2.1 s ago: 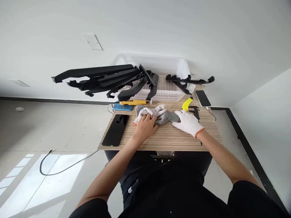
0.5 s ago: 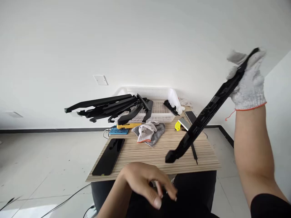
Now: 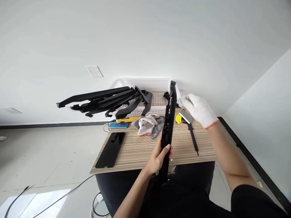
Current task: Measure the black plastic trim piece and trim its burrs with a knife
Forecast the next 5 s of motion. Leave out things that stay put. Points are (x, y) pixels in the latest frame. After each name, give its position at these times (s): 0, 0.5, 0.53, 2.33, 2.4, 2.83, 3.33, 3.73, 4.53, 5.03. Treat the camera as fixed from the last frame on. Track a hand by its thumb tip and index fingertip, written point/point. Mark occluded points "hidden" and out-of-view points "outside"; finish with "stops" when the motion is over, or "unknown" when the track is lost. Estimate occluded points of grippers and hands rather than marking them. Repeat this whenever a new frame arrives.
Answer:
long black plastic trim piece: (168, 130) (162, 134) (162, 134) (164, 134) (163, 133) (161, 133) stops
black caliper: (193, 136) (193, 136) (193, 136) (182, 90) (180, 90) (170, 96) (172, 97) (173, 98) (176, 103) (172, 114)
left hand: (170, 144)/(170, 144) (163, 148)/(165, 148) (163, 148)/(164, 148) (162, 150)/(164, 151) (162, 149)/(163, 151) (160, 148)/(162, 149) stops
right hand: (180, 99)/(182, 103) (181, 105)/(186, 104) (182, 105)/(186, 104) (194, 92)/(194, 102) (190, 90)/(191, 99) (181, 97)/(179, 101) unknown

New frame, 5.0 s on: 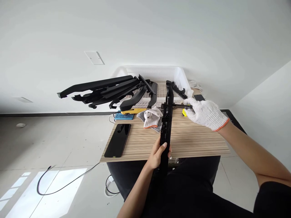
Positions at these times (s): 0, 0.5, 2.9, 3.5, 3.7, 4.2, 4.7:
long black plastic trim piece: (166, 125) (166, 125) (191, 112) (189, 112) (187, 111) (181, 105) (163, 110)
black caliper: (181, 106) (182, 108) (191, 120) (189, 123) (187, 122) (177, 121) (184, 114)
left hand: (167, 142)/(169, 141) (167, 142)/(169, 142) (139, 172)/(141, 164) unknown
right hand: (187, 108)/(187, 101) (186, 110)/(188, 95) (180, 126)/(186, 132) (179, 128)/(186, 134) (177, 128)/(185, 135) (167, 126)/(172, 133) (181, 121)/(188, 106)

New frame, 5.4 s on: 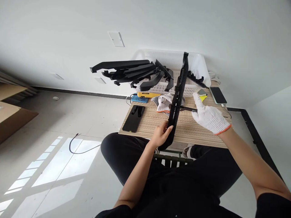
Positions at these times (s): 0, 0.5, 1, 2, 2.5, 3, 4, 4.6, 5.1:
long black plastic trim piece: (177, 100) (178, 100) (178, 100) (175, 99) (176, 99) (177, 98) (179, 106) (178, 102) (177, 102)
left hand: (173, 127)/(171, 127) (173, 126)/(172, 125) (173, 126)/(170, 127) (172, 125)/(170, 127) (173, 126)/(169, 128) (172, 127)/(164, 131) (174, 131)/(171, 131) (175, 127)/(171, 129) (174, 127)/(167, 130)
right hand: (194, 111)/(197, 95) (193, 111)/(193, 101) (193, 110)/(193, 101) (190, 111)/(190, 106) (190, 113)/(192, 111) (191, 113)/(193, 110) (199, 106)/(200, 112) (196, 106)/(198, 114) (190, 108)/(194, 114)

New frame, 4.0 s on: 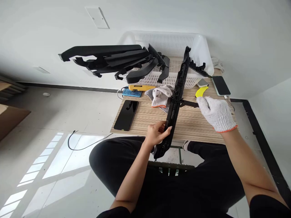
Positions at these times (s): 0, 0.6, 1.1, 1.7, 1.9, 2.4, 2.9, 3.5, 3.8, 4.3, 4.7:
long black plastic trim piece: (176, 100) (175, 95) (174, 95) (173, 97) (173, 97) (175, 96) (176, 95) stops
black caliper: (189, 104) (187, 104) (183, 106) (185, 103) (185, 104) (186, 105) (187, 106) (186, 109) (188, 113) (188, 113) (185, 115)
right hand: (199, 99)/(200, 105) (196, 99)/(198, 107) (189, 102)/(193, 109) (193, 99)/(194, 105) (193, 99)/(195, 106) (196, 99)/(197, 107) (196, 100)/(195, 107) (196, 106)/(199, 114) (201, 111)/(198, 112) (198, 107)/(200, 115) (192, 110)/(200, 118)

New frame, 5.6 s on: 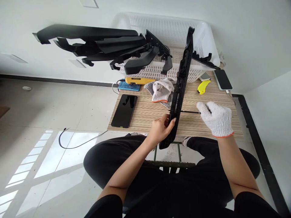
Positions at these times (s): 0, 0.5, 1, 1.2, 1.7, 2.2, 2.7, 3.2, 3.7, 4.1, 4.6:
long black plastic trim piece: (181, 86) (179, 85) (181, 81) (187, 73) (193, 72) (191, 73) (191, 73) (191, 72) (190, 75) (188, 75) (186, 74)
black caliper: (190, 112) (188, 106) (179, 99) (186, 90) (196, 96) (199, 111) (199, 112) (197, 111) (197, 112) stops
left hand: (175, 119)/(170, 123) (175, 119)/(168, 124) (178, 126)/(176, 117) (182, 141)/(179, 115) (178, 132)/(176, 125) (179, 134)/(176, 125) (180, 134)/(177, 125) (180, 134)/(176, 124) (181, 132)/(178, 125) (179, 131)/(178, 125) (180, 129)/(178, 125)
right hand: (199, 105)/(202, 110) (194, 108)/(199, 113) (178, 109)/(184, 118) (183, 101)/(190, 112) (195, 105)/(201, 109) (202, 113)/(211, 116) (204, 113)/(211, 113) (204, 113)/(209, 113) (204, 112)/(209, 112) (205, 112)/(208, 111) (204, 113)/(211, 113)

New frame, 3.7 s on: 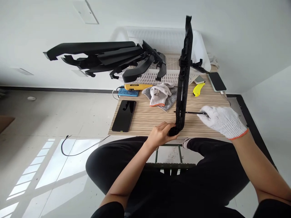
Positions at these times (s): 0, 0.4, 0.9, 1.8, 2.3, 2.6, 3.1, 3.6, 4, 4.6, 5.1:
long black plastic trim piece: (184, 79) (182, 79) (180, 78) (178, 77) (178, 79) (178, 80) (179, 78) (181, 77) (182, 76) (180, 76) (179, 76)
black caliper: (193, 113) (192, 112) (192, 114) (191, 111) (191, 112) (190, 112) (190, 109) stops
right hand: (200, 113)/(205, 112) (200, 112)/(204, 112) (200, 113)/(207, 114) (197, 112)/(207, 113) (195, 113)/(204, 114) (196, 111)/(202, 112) (197, 109)/(204, 111) (196, 109)/(205, 110) (200, 107)/(204, 104) stops

